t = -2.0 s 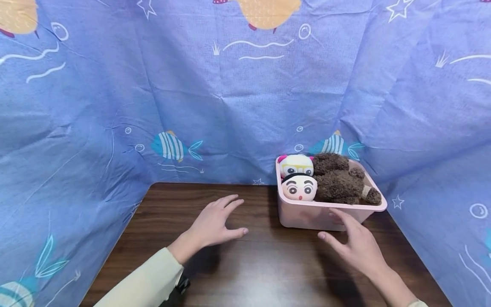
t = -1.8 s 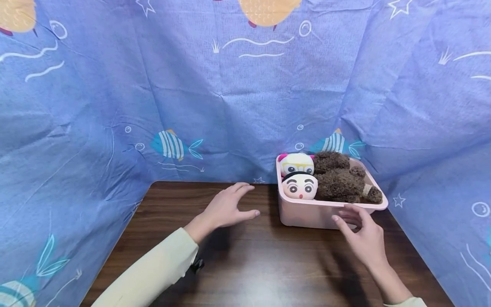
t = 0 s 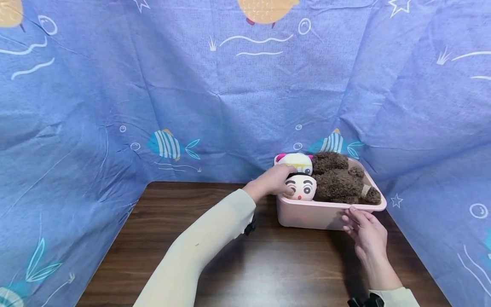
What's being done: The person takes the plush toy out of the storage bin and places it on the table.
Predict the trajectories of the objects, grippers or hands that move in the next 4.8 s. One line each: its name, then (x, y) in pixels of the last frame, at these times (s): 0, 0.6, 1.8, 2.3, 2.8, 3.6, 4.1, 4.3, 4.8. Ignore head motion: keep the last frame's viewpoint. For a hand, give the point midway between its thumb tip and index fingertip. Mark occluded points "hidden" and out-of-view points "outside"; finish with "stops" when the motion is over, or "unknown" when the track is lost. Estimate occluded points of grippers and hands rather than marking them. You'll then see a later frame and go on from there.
black-haired boy plush doll: (301, 190) (302, 190) (288, 165) (239, 159) (196, 170) (176, 180) stops
left hand: (297, 183) (299, 181) (281, 145) (231, 144) (188, 155) (168, 165) stops

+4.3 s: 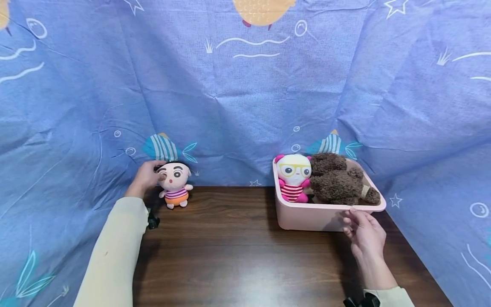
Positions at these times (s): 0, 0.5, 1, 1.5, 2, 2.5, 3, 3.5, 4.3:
pink and white panda plush with yellow glasses: (294, 179) (294, 179) (294, 179) (294, 179) (294, 179) (294, 179) (294, 179) (302, 173) (303, 174)
left hand: (163, 169) (162, 169) (161, 166) (183, 159) (233, 156) (277, 162) (289, 158) (293, 163) (298, 165)

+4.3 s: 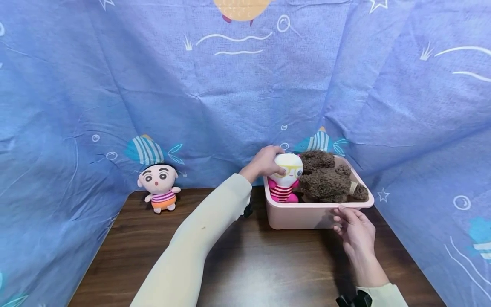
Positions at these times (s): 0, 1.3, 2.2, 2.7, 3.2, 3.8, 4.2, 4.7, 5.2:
pink and white panda plush with yellow glasses: (285, 178) (284, 163) (243, 155) (219, 174) (217, 184) stops
left hand: (286, 164) (282, 148) (235, 138) (212, 159) (212, 170) (209, 171) (208, 169) (207, 168) (210, 160)

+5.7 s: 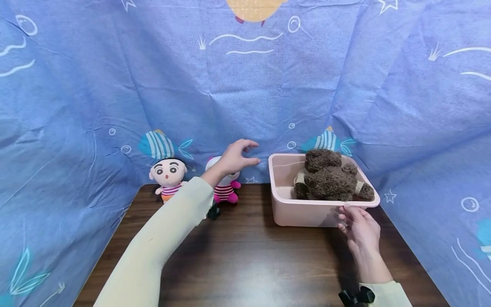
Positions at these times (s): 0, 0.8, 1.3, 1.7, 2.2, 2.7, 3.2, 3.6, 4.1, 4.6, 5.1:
brown teddy bear in khaki shirt: (331, 184) (331, 184) (331, 184) (337, 184) (339, 183) (339, 182) (339, 180) (340, 175) (338, 163) (318, 156) (261, 168)
left hand: (260, 153) (322, 175) (330, 183) (330, 181) (329, 178) (335, 173) (340, 166) (343, 155) (336, 134) (308, 118) (243, 131)

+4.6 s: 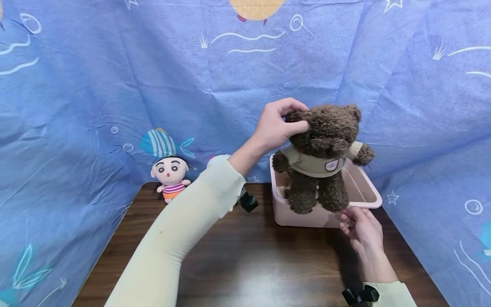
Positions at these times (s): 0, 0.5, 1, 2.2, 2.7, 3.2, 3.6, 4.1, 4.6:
brown teddy bear in khaki shirt: (319, 156) (261, 168) (205, 188) (155, 219) (161, 220) (160, 221) (157, 222) stops
left hand: (310, 118) (244, 130) (183, 153) (134, 189) (145, 191) (148, 195) (143, 194) (142, 193) (144, 189)

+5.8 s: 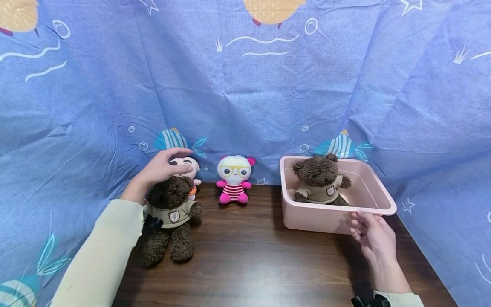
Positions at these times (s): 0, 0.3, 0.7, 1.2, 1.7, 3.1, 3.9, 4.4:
brown teddy bear in khaki shirt: (320, 186) (320, 186) (320, 186) (320, 186) (321, 183) (327, 184) (325, 172) (322, 159)
left hand: (191, 161) (223, 156) (262, 154) (297, 160) (313, 166) (324, 167) (325, 148) (315, 132)

